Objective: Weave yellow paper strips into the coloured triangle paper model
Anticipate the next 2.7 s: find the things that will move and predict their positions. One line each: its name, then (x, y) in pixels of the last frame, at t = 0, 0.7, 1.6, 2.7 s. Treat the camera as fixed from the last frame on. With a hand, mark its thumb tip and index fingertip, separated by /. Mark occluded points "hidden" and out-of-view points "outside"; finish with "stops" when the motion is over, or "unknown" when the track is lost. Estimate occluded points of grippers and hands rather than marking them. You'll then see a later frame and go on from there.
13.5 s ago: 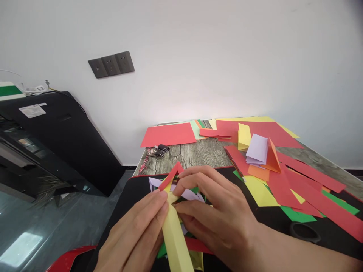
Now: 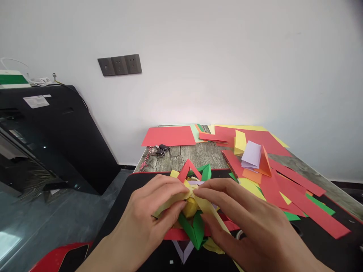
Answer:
multicoloured interlocking triangle paper model: (192, 212) (189, 208) (191, 203) (192, 201)
pale yellow folded paper strip: (214, 219) (213, 213) (211, 214) (210, 211)
pale yellow folded paper strip: (171, 202) (170, 199) (168, 192) (168, 200)
left hand: (181, 200)/(193, 196) (183, 193)/(196, 191) (185, 189)/(195, 185) (190, 195)/(196, 189)
right hand: (213, 206)/(193, 197) (211, 202)/(193, 200) (219, 186)/(192, 187) (227, 202)/(193, 194)

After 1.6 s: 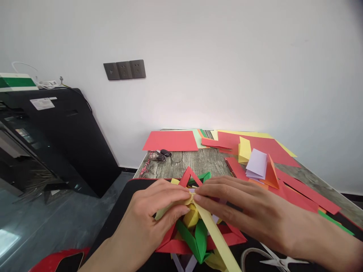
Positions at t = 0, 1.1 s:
pale yellow folded paper strip: (169, 208) (168, 217)
left hand: (187, 205)/(199, 200) (193, 212)/(199, 207)
right hand: (225, 206)/(195, 203) (234, 224)/(196, 210)

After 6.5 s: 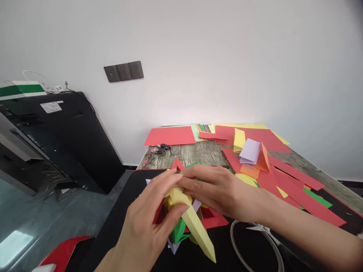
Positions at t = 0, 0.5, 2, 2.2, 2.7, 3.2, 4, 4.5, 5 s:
multicoloured interlocking triangle paper model: (184, 208) (179, 204) (182, 190) (179, 189) (176, 186) (163, 176) (166, 178) (178, 175) (182, 173)
pale yellow folded paper strip: (194, 224) (181, 222) (166, 177) (157, 177) (160, 176) (140, 161) (163, 181) (172, 159) (178, 157)
pale yellow folded paper strip: hidden hidden (186, 181) (182, 178) (182, 174) (159, 163) hidden hidden hidden
left hand: (181, 202)/(184, 179) (167, 191)/(178, 182) (154, 185)/(159, 177) (152, 188)/(157, 179) (145, 182)/(152, 175) (149, 161)/(151, 146) (150, 155)/(155, 154) (177, 154)/(178, 151) (180, 153)/(184, 154)
right hand: (192, 191)/(173, 186) (225, 194)/(220, 171) (199, 170)/(193, 156) (195, 171)/(187, 163) (180, 164)/(173, 160) (171, 174)/(167, 164) (173, 165)/(169, 161) (180, 159)/(174, 157) (181, 158)/(179, 159)

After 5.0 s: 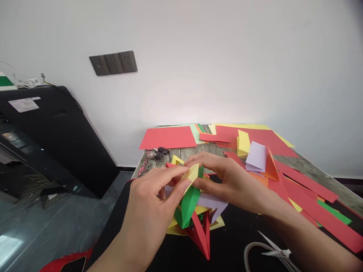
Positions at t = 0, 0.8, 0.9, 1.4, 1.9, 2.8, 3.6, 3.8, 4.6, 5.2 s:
multicoloured interlocking triangle paper model: (195, 206) (196, 203) (196, 203) (197, 202) (195, 203) (201, 196) (201, 193) (199, 194) stops
pale yellow folded paper strip: (187, 181) (183, 191) (183, 191) (185, 191) (185, 182) (196, 173) (187, 181) (175, 190) (175, 192) (173, 195)
left hand: (191, 177)/(195, 176) (189, 174)/(199, 164) (189, 176)/(198, 166) (192, 175)/(198, 166) (194, 174)/(199, 163) (202, 175)/(211, 154) (196, 169)/(203, 160) (192, 165)/(193, 153) (196, 170)/(201, 166) (192, 163)/(194, 159)
right hand: (191, 181)/(188, 180) (193, 175)/(189, 176) (193, 175)/(189, 176) (193, 176)/(190, 177) (195, 182)/(192, 177) (202, 173)/(193, 166) (202, 169)/(197, 166) (201, 169)/(195, 166) (198, 164)/(192, 165) (197, 169)/(191, 167)

